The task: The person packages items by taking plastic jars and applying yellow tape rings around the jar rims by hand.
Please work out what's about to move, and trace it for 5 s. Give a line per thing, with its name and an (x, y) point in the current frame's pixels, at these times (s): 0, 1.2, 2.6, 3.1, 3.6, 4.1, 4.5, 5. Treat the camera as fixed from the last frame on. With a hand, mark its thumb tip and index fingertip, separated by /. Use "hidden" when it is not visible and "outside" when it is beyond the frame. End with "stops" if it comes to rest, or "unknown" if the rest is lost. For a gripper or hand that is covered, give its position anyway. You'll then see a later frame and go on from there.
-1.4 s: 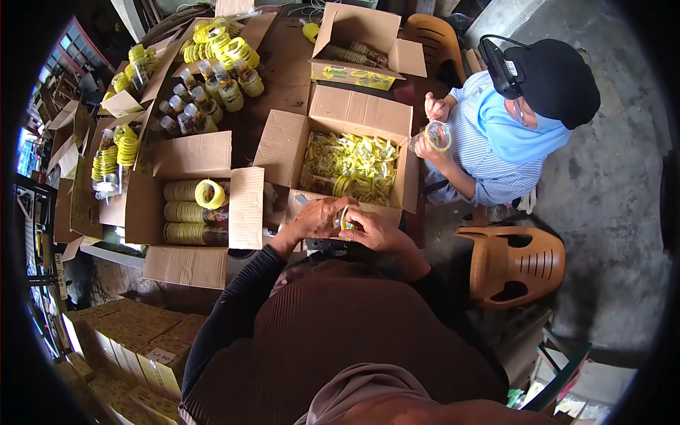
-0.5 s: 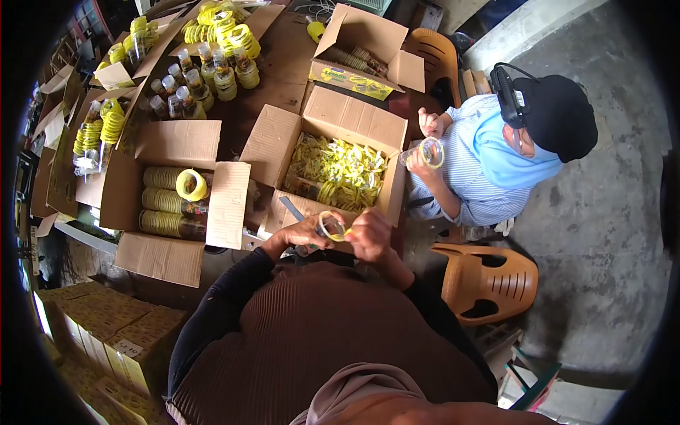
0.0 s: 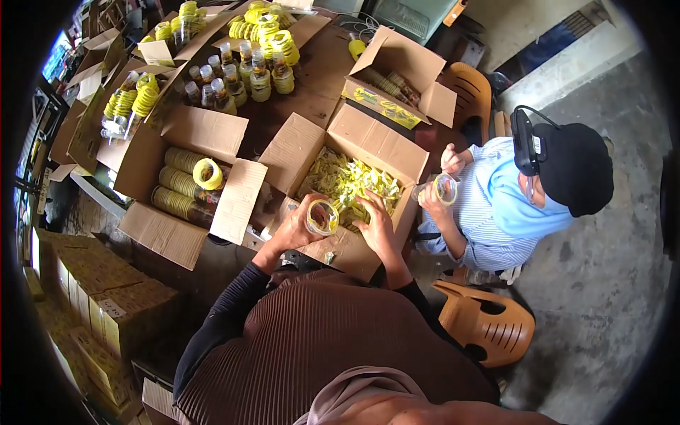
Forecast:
clear plastic cup with yellow rim: (321, 218) (321, 216) (326, 230) (317, 240) (320, 240) (327, 238) (338, 239) (337, 240)
left hand: (329, 234)/(325, 196) (321, 230)/(323, 196) (322, 247)/(339, 209) (317, 254)/(335, 227) (315, 257)/(337, 235) (325, 257)/(341, 223) (343, 256)/(355, 219) (337, 253)/(342, 217)
right hand: (356, 215)/(359, 196) (332, 215)/(337, 220) (321, 242)/(332, 237) (313, 250)/(323, 250) (314, 246)/(326, 246) (326, 247)/(334, 241) (339, 238)/(343, 235) (346, 239)/(349, 236)

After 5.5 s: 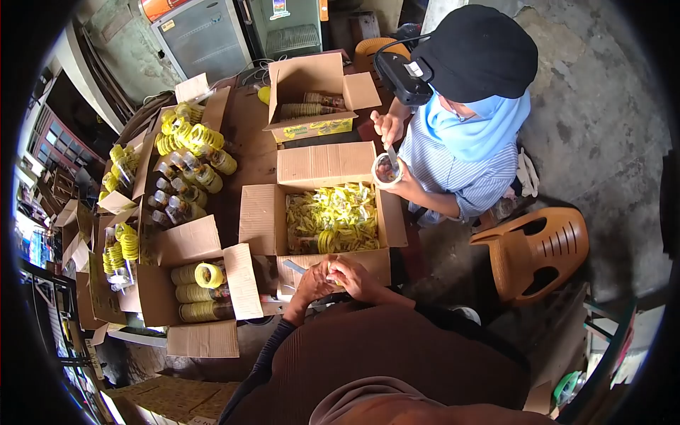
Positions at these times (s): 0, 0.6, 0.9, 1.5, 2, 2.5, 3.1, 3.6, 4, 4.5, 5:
clear plastic cup with yellow rim: (330, 274) (318, 278) (315, 275) (313, 265) (330, 253) (346, 244) (316, 263) (292, 248) (302, 250) (316, 254) (320, 254)
left hand: (334, 278)/(333, 257) (332, 280)/(330, 259) (332, 280)/(327, 258) (327, 273)/(314, 244) (345, 263)/(330, 235) (363, 250)/(355, 229) (327, 268)/(317, 241) (298, 262)/(300, 257) (309, 260)/(314, 250) (324, 264)/(326, 260) (326, 261)/(329, 261)
right hand: (331, 273)/(333, 268) (319, 280)/(323, 275) (315, 280)/(318, 274) (318, 275)/(316, 262) (336, 258)/(341, 255) (349, 245)/(349, 242) (321, 254)/(324, 251) (309, 248)/(315, 241) (316, 248)/(325, 247) (330, 245)/(333, 248) (329, 239)/(333, 241)

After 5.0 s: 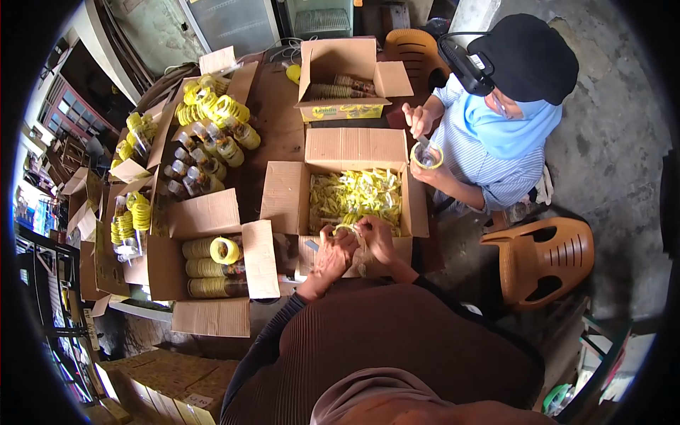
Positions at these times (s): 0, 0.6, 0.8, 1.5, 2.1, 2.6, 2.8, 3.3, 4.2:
clear plastic cup with yellow rim: (346, 237) (336, 237) (337, 241) (350, 250) (341, 250) (337, 236) (338, 233) (355, 232) (341, 241)
left hand: (353, 244)/(356, 244) (350, 248)/(325, 206) (353, 252)/(330, 212) (361, 261)/(353, 234) (355, 260)/(343, 239) (355, 253)/(347, 234) (350, 241)/(345, 233) (356, 244)/(361, 239) (344, 256)/(351, 244)
right hand: (356, 222)/(359, 225) (356, 222)/(353, 225) (357, 228)/(354, 230) (367, 241)/(367, 237) (362, 238)/(361, 235) (355, 230)/(355, 228) (356, 231)/(358, 230) (369, 235)/(373, 239) (362, 244)/(366, 245)

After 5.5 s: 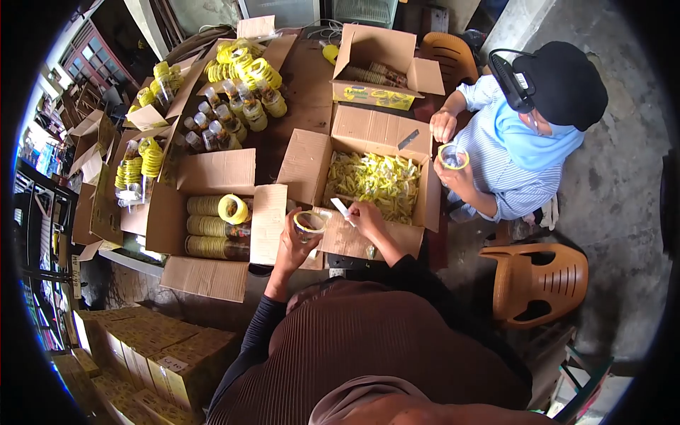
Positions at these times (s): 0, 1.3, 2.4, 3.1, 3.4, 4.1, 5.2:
clear plastic cup with yellow rim: (309, 225) (333, 210) (360, 214) (393, 205) (395, 211) (347, 201) (357, 205)
flat metal blade: (342, 209) hidden hidden hidden hidden (369, 221) (369, 221)
left hand: (320, 233)/(301, 206) (345, 218)/(334, 204) (360, 224)/(362, 190) (397, 217)/(400, 212) (396, 223)/(405, 217) (349, 212)/(352, 209) (362, 218)/(352, 181)
right hand: (346, 215)/(352, 210) (381, 218)/(380, 212) (376, 223)/(378, 220) (405, 219)/(408, 214) (409, 222)/(411, 218) (412, 212)/(416, 210) (380, 213)/(377, 205)

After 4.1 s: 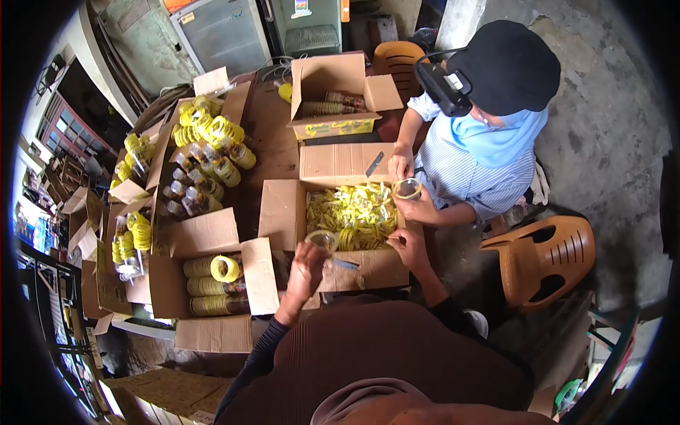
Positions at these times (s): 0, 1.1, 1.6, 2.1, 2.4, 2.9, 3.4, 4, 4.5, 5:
clear plastic cup with yellow rim: (321, 245) (331, 248) (311, 251) (309, 256) (306, 257) (313, 253) (318, 255) (313, 250) stops
flat metal blade: (344, 263) (344, 263) (344, 263) (333, 253) (336, 243) hidden hidden hidden (338, 245) (348, 266)
left hand: (325, 255)/(327, 252) (339, 258)/(321, 225) (325, 260)/(304, 231) (323, 265)/(301, 236) (320, 261)/(296, 242) (321, 260)/(316, 253) (327, 262)/(325, 258) (323, 259)/(321, 253) (320, 257)/(304, 239) (320, 258)/(297, 233)
right hand: (389, 237)/(393, 234) (354, 250)/(349, 244) (362, 241)/(362, 229) (342, 255)/(344, 246) (348, 247)/(349, 242) (343, 262)/(341, 256) (340, 257)/(339, 250) (342, 256)/(341, 250) (346, 251)/(347, 243) (343, 254)/(344, 244)

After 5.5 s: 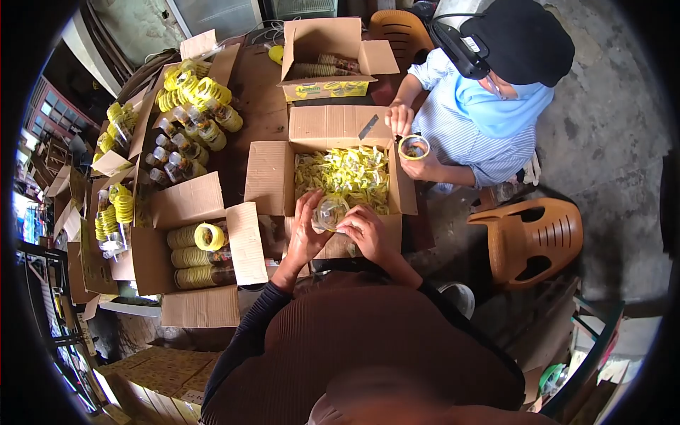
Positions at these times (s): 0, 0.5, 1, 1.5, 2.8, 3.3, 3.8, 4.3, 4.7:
clear plastic cup with yellow rim: (329, 215) (327, 228) (325, 214) (326, 217) (325, 214) (355, 224) (446, 264) (479, 320) (481, 352)
left hand: (334, 223)/(321, 188) (331, 209)/(322, 199) (335, 225)/(317, 193) (332, 222)/(316, 199) (301, 200)/(319, 198) (319, 229)/(321, 220) (311, 270)/(305, 256) (324, 290)/(319, 280) (328, 290)/(323, 279)
right hand: (341, 227)/(340, 222) (356, 220)/(358, 215) (342, 219)/(341, 213) (343, 219)/(344, 216) (340, 238)/(347, 205) (367, 234)/(373, 214) (457, 271)/(465, 261) (488, 323)/(495, 318) (488, 344)/(492, 344)

